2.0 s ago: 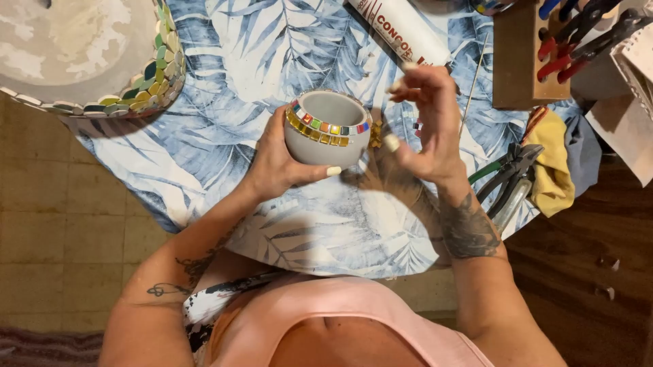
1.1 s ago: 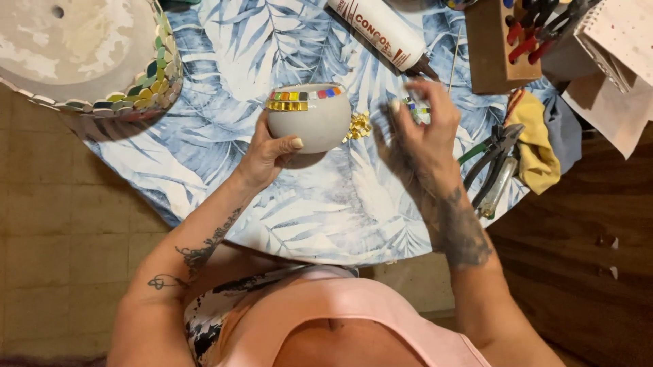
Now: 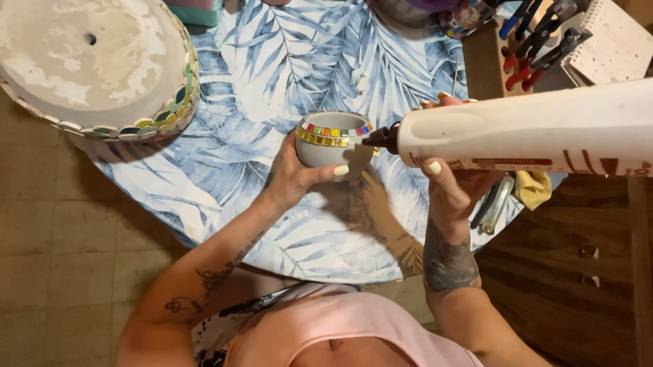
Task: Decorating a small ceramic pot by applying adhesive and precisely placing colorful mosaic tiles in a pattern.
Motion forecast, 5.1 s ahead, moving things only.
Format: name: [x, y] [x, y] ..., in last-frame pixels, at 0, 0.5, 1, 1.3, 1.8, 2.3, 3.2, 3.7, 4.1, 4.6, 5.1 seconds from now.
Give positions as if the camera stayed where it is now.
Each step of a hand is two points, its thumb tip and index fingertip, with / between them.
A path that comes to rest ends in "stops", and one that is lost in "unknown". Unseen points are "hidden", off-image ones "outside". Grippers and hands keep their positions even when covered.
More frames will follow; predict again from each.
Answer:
small gray ceramic pot with mosaic rim: [334, 143] [335, 143] [336, 142] [339, 142] [341, 143] [342, 145] [339, 140] [343, 139] [346, 139] [343, 137] [342, 136]
white glue bottle with dark nozzle: [531, 131] [517, 133] [517, 139] [517, 139] [518, 140] [522, 142] [363, 57] [376, 61] stops
small gold square tile: hidden hidden hidden hidden hidden hidden hidden hidden [405, 121] [366, 141] [361, 141]
left hand: [370, 168]/[335, 122] [369, 169]/[334, 123] [371, 168]/[337, 120] [371, 170]/[340, 123] [369, 171]/[337, 124] [372, 171]/[343, 125] [339, 165]/[329, 119] [348, 164]/[335, 122] [364, 172]/[341, 120] [358, 172]/[330, 121] [363, 168]/[336, 121]
right hand: [426, 163]/[485, 105] [398, 158]/[463, 103] [404, 159]/[466, 106] [406, 154]/[481, 111] [413, 156]/[479, 110] [425, 153]/[500, 111] [391, 94]/[413, 61] [365, 155]/[371, 155] [411, 120]/[410, 120] [374, 148]/[379, 137] [369, 147]/[374, 130]

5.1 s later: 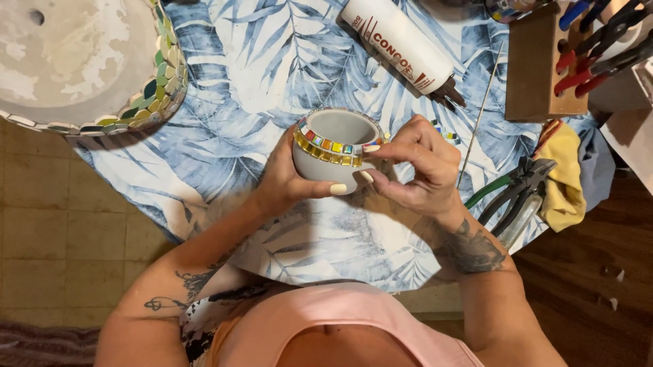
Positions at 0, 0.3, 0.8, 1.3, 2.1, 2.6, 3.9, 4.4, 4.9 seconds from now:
right hand: [366, 168]/[373, 150] [360, 168]/[367, 161] [360, 165]/[367, 159] [360, 165]/[366, 160] [359, 164]/[367, 158] [361, 165]/[368, 159] [367, 176]/[365, 168] [360, 172]/[366, 158] [360, 168]/[369, 159]

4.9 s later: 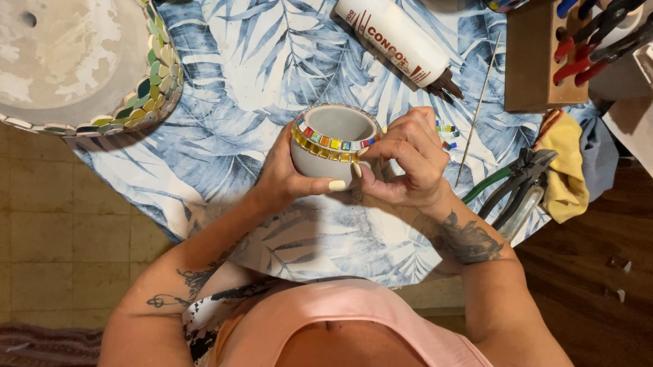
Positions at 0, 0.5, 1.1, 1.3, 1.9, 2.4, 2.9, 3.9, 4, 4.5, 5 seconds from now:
small gray ceramic pot with mosaic rim: [334, 144] [334, 145] [336, 145] [338, 149] [339, 156] stops
small gold square tile: [353, 157] [353, 157] [340, 151] [344, 155] [348, 159] [348, 156] [348, 159] stops
small gold square tile: hidden hidden hidden hidden hidden hidden hidden hidden hidden [395, 99] [396, 134]
left hand: [352, 187]/[328, 119] [351, 188]/[327, 117] [336, 185]/[335, 120] [342, 191]/[338, 128] [347, 195]/[338, 129] [347, 192]/[338, 128] [348, 194]/[338, 128] [352, 193]/[341, 128] [352, 193]/[341, 128] [337, 190]/[342, 124] [353, 197]/[342, 127]
right hand: [355, 161]/[364, 152] [378, 153]/[387, 139] [376, 147]/[376, 138] [369, 149]/[371, 143] [376, 153]/[384, 140] [373, 156]/[374, 147] [366, 164]/[378, 144] [371, 144]/[374, 125] [375, 139]/[377, 126] [403, 106]/[395, 98] [390, 139]/[399, 124]

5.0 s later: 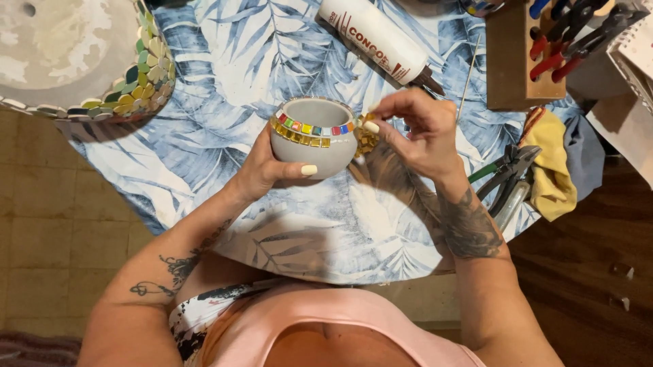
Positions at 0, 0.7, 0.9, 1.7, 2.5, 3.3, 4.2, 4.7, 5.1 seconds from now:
small gold square tile: [369, 116] [336, 141] stops
right hand: [364, 121]/[371, 106] [345, 146]/[349, 136] [342, 145]/[346, 139] [338, 144]/[343, 141] [344, 151]/[344, 151] [346, 147]/[344, 150] [338, 147]/[345, 143] stops

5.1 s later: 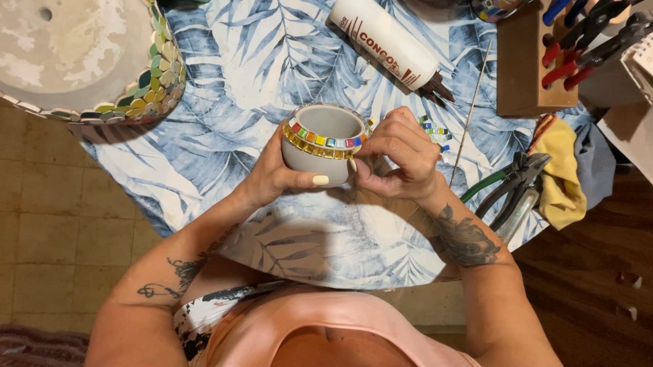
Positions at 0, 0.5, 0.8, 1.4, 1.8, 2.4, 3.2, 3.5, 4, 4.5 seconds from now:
small gray ceramic pot with mosaic rim: [324, 145] [324, 144] [324, 144] [324, 145] [324, 146] [336, 141] [365, 143] [366, 141] [375, 134] [373, 132]
small gold square tile: [338, 154] [339, 154] [339, 154] [339, 154] [337, 155] [356, 155] [388, 145] [389, 151] [401, 137] [397, 134]
small gold square tile: [348, 154] [348, 153] [348, 153] [348, 154] [348, 155] [369, 154] [400, 145] [400, 151] [411, 137] [407, 134]
left hand: [334, 183]/[326, 113] [336, 184]/[328, 112] [336, 184]/[328, 114] [335, 182]/[328, 112] [332, 187]/[324, 117] [345, 195]/[310, 117] [372, 251]/[322, 191] [370, 246]/[323, 191] [344, 249]/[327, 213] [361, 250]/[307, 191]
right hand: [347, 157]/[356, 154] [347, 157]/[356, 154] [352, 161]/[358, 158] [357, 157]/[354, 160] [359, 168]/[377, 124] [363, 177]/[371, 137] [392, 151]/[363, 124] [396, 154]/[367, 125] [392, 152]/[353, 128] [408, 149]/[367, 120]

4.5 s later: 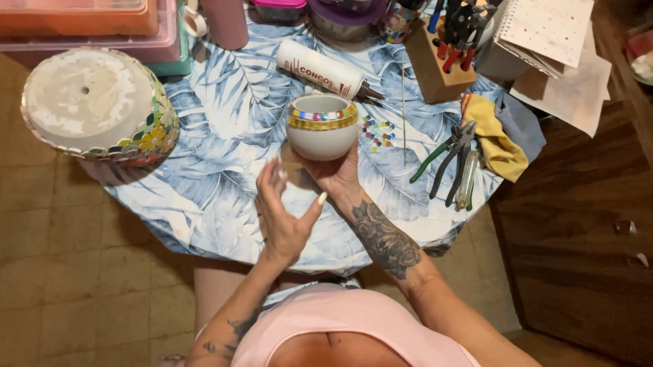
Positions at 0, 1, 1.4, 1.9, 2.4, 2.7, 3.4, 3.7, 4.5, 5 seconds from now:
small gray ceramic pot with mosaic rim: [322, 126] [262, 144] [268, 157] [270, 158] stops
small gold square tile: [341, 123] [254, 151] [267, 167] [268, 168] [269, 171] [270, 172] [273, 171] stops
small gold square tile: [348, 121] [263, 149] [276, 166] [276, 166] [278, 170] [278, 171] [282, 170] stops
small gold square tile: hidden hidden hidden hidden hidden [315, 144] [276, 157] stops
left hand: [323, 197]/[273, 161] [285, 167]/[247, 137] [291, 183]/[247, 153] [292, 182]/[252, 151] [295, 184]/[250, 152] [295, 186]/[247, 150] [290, 189]/[245, 152] stops
right hand: [350, 129]/[318, 121] [339, 133]/[341, 114] [333, 147]/[331, 137] [334, 149]/[331, 141] [321, 156]/[320, 146] [315, 147]/[319, 142] [275, 162]/[284, 152] [282, 162]/[286, 157] [283, 160]/[287, 160] [285, 161]/[288, 163]

